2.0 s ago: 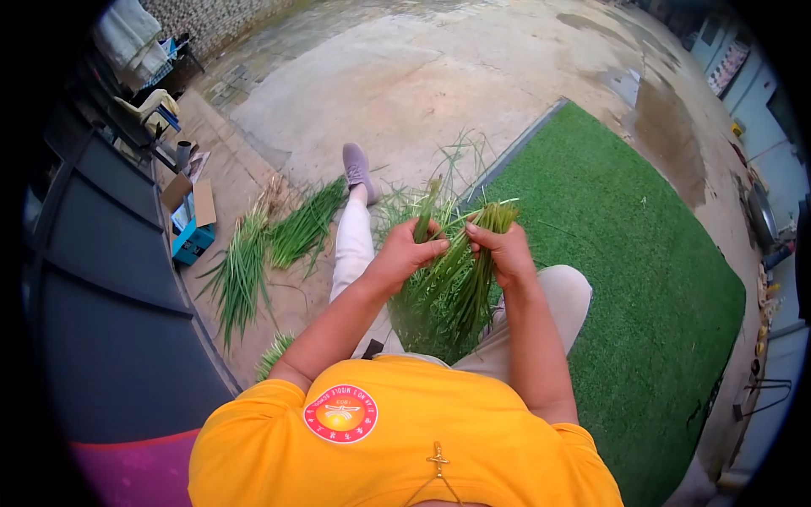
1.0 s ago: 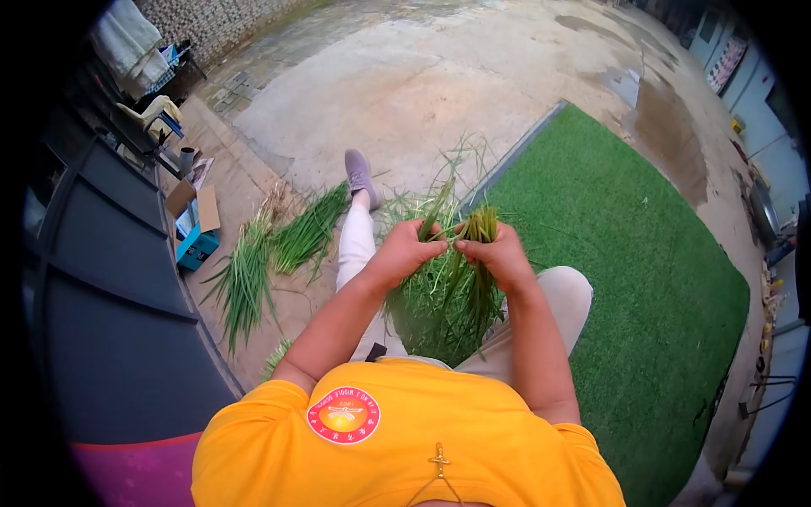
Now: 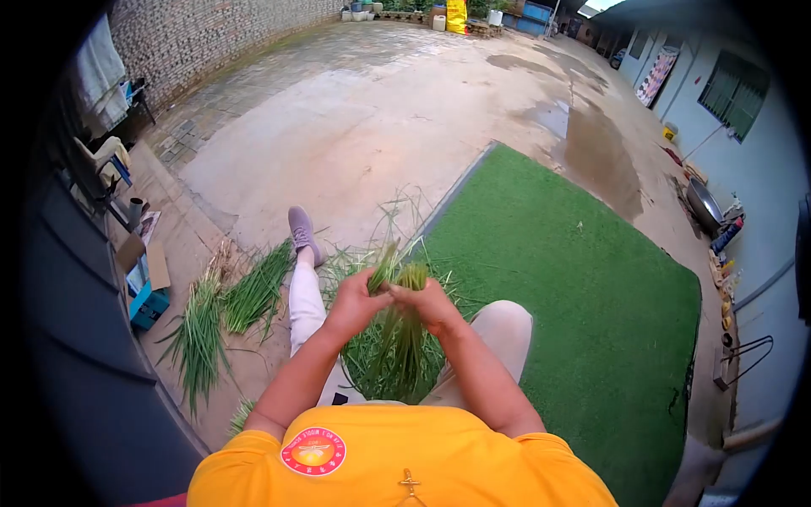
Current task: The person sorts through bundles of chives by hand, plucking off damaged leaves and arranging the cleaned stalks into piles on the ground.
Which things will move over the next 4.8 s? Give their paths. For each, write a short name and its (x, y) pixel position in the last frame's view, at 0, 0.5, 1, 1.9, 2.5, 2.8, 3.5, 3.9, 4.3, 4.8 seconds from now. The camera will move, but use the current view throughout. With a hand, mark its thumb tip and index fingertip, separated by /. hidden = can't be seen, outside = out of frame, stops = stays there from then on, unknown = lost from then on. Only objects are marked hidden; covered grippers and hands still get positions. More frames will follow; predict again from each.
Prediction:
large bundle of green chives: (405, 319) (424, 317) (418, 318) (427, 312) (417, 310) (424, 308) (442, 307) (429, 314) (421, 310) (422, 321)
small handful of chive stalks: (376, 279) (286, 263) (376, 291) (364, 282) (378, 282) (389, 296) (355, 298) (377, 306) (395, 299) (384, 297)
left hand: (393, 298)/(387, 286) (308, 236)/(303, 226) (403, 302)/(401, 295) (388, 282)/(387, 278) (375, 293)/(372, 272) (400, 304)/(399, 289) (363, 282)/(365, 280) (386, 298)/(387, 300) (391, 298)/(394, 297) (387, 299)/(387, 298)
right hand: (392, 288)/(392, 283) (409, 284)/(409, 283) (420, 279)/(416, 278) (408, 281)/(409, 281) (411, 268)/(414, 266) (408, 276)/(411, 272) (441, 261)/(443, 257) (407, 282)/(409, 281) (441, 258)/(436, 261) (400, 277)/(405, 281)

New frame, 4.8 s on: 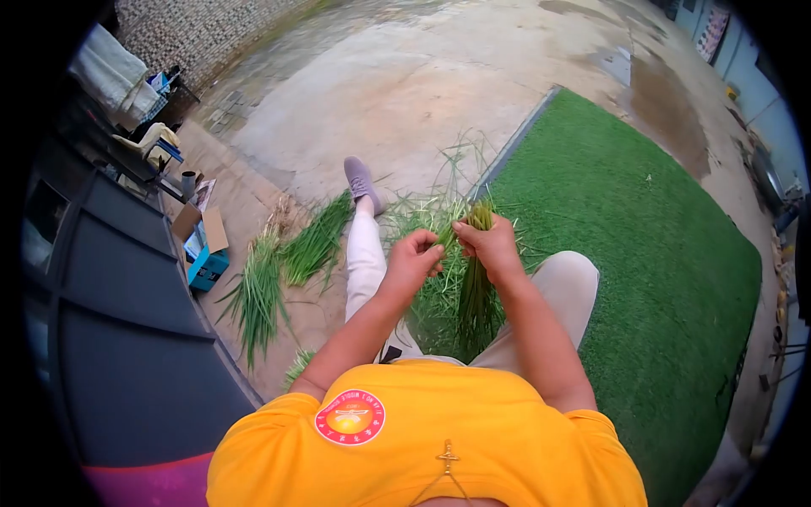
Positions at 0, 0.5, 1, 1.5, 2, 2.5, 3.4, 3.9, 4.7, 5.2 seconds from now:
large bundle of green chives: (478, 271) (478, 273) (475, 277) (513, 252) (490, 269) (475, 267) (511, 249) (495, 269) (580, 251) (566, 253)
small handful of chive stalks: (438, 245) (427, 240) (416, 239) (374, 230) (406, 241) (428, 249) (398, 227) (461, 244) hidden hidden
left hand: (441, 247)/(442, 245) (434, 242)/(434, 242) (417, 240)/(418, 241) (379, 226)/(379, 227) (405, 228)/(407, 229) (430, 240)/(432, 240) (403, 221)/(411, 223) (464, 252)/(463, 251) (422, 234)/(426, 239) (454, 229)/(453, 217)
right hand: (454, 223)/(461, 227) (456, 232)/(461, 235) (459, 244)/(462, 243) (544, 196)/(545, 194) (478, 216)/(478, 210) (464, 225)/(468, 224) (544, 196)/(540, 193) (484, 218)/(486, 221) (654, 230)/(647, 231) (648, 223)/(641, 225)

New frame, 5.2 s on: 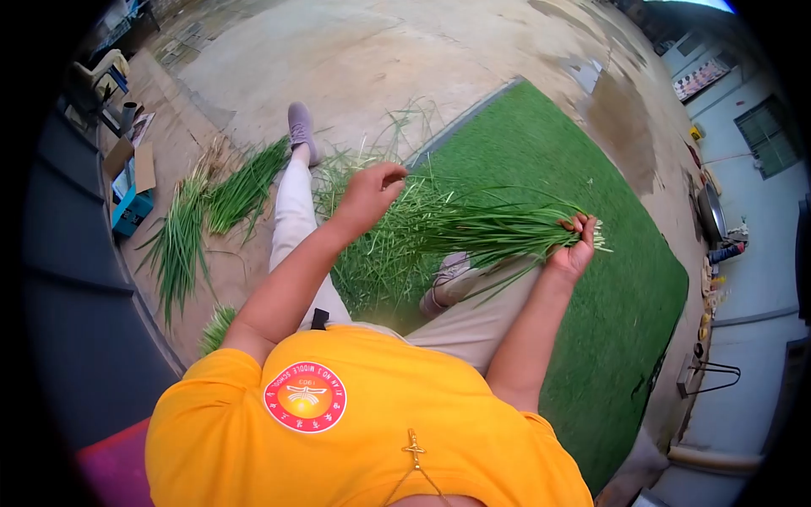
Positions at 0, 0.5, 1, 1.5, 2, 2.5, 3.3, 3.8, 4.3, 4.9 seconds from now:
large bundle of green chives: (509, 231) (505, 227) (496, 229) (473, 229) (446, 240) (459, 229) (294, 194) (210, 208) (204, 206) (165, 182)
left hand: (403, 187)/(403, 175) (454, 238)/(455, 230) (366, 204)/(368, 190) (430, 201)/(433, 178) (380, 154)/(382, 148) (334, 165)/(329, 148) (229, 145)/(233, 148) (152, 181)/(154, 185) (151, 164)/(154, 165) (104, 148)/(104, 167)
right hand: (596, 219)/(589, 219) (577, 202)/(570, 205) (582, 207)/(573, 207) (525, 181)/(518, 183) (439, 193)/(443, 197) (528, 180)/(519, 178) (398, 169)/(391, 163) (409, 164)/(407, 161) (296, 244)/(295, 237) (383, 230)/(383, 218)

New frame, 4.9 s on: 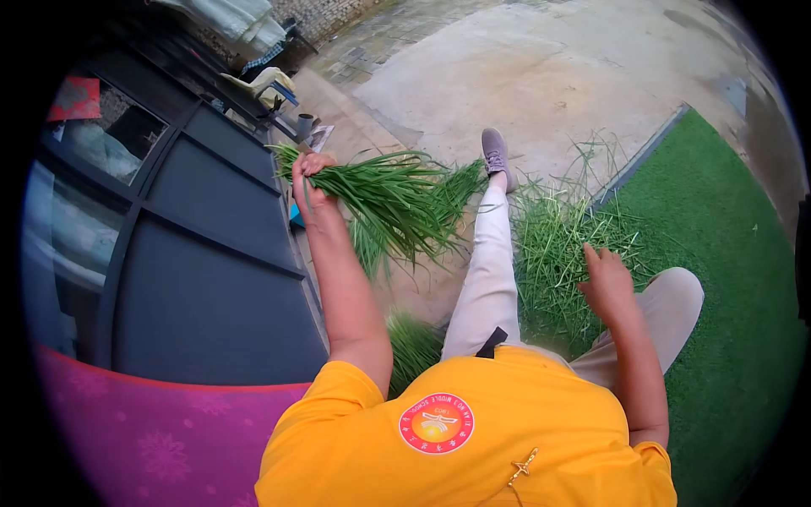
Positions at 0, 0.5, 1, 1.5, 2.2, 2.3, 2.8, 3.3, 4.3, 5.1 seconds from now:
large bundle of green chives: (370, 190) (360, 200) (366, 202) (371, 208) (386, 178) (390, 173) (412, 154) (343, 176) (368, 186) (385, 177)
left hand: (300, 151)/(301, 166) (292, 130)/(293, 139) (290, 121)/(295, 128) (307, 130)/(310, 135) (324, 146)/(321, 159) (325, 137)/(322, 151) (338, 107)/(333, 122) (288, 130)/(281, 148) (305, 110)/(296, 131) (318, 96)/(313, 115)
right hand: (583, 267)/(584, 255) (566, 200)/(561, 181) (462, 264)/(444, 269) (452, 276)/(466, 291) (581, 263)/(589, 229) (556, 253)/(565, 214) (444, 274)/(435, 272) (572, 271)/(573, 264) (516, 262)/(518, 261) (482, 253)/(484, 268)

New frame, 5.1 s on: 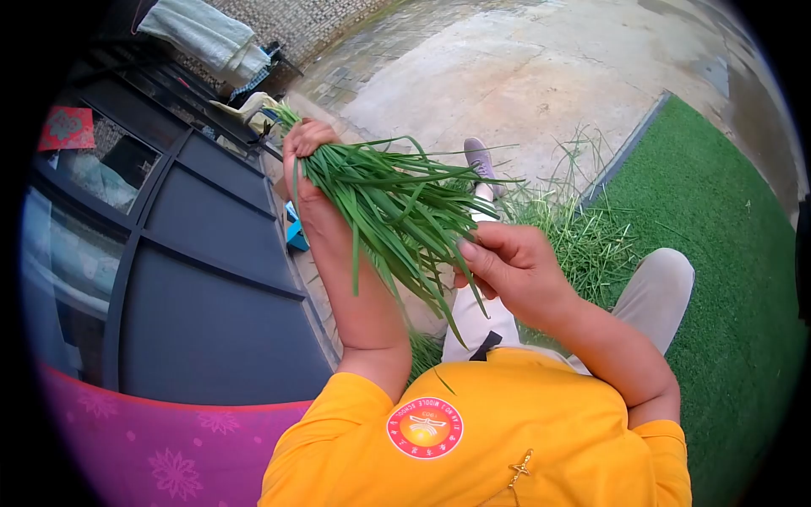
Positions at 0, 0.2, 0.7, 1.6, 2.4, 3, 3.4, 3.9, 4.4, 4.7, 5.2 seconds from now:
large bundle of green chives: (370, 193) (359, 190) (342, 212) (340, 189) (400, 166) (378, 164) (397, 157) (403, 156) (402, 160) (388, 142) (348, 244)
left hand: (302, 121)/(298, 140) (293, 133)/(291, 147) (266, 138)/(268, 142) (277, 159)/(275, 175) (315, 132)/(314, 149) (303, 148)/(303, 160) (321, 127)/(318, 144) (332, 121)/(332, 135) (334, 144)/(334, 153) (331, 147)/(328, 151) (307, 209)/(311, 212)
right hand: (461, 255)/(466, 270) (494, 275)/(498, 286) (570, 245)/(576, 211) (479, 287)/(493, 305) (440, 262)/(446, 283) (558, 249)/(562, 240) (517, 189)/(489, 208) (480, 236)/(466, 261) (507, 278)/(517, 295) (588, 261)/(594, 233) (593, 266)/(594, 239)

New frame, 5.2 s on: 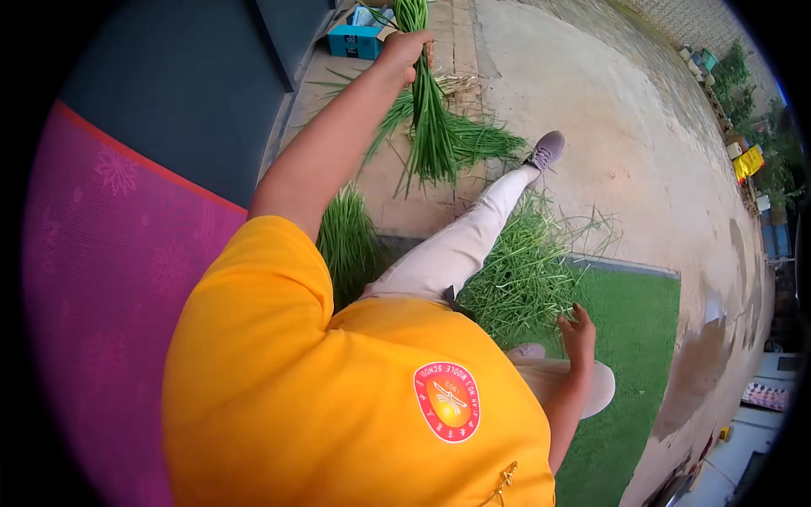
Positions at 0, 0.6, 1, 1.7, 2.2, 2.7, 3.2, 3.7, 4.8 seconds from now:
large bundle of green chives: (427, 99) (301, 230) (312, 246) hidden hidden hidden hidden hidden hidden
left hand: (432, 35)/(432, 41) (299, 206)/(292, 205) (326, 243)/(305, 226) (355, 257)/(355, 258) (351, 252)/(350, 257) (350, 257)/(351, 260) (347, 250)/(347, 252) (349, 250)/(350, 250) (361, 247)/(360, 248)
right hand: (560, 321)/(576, 304) (553, 317)/(556, 308) (545, 324)/(547, 316) (617, 353)/(617, 346) (634, 403)/(633, 396) stops

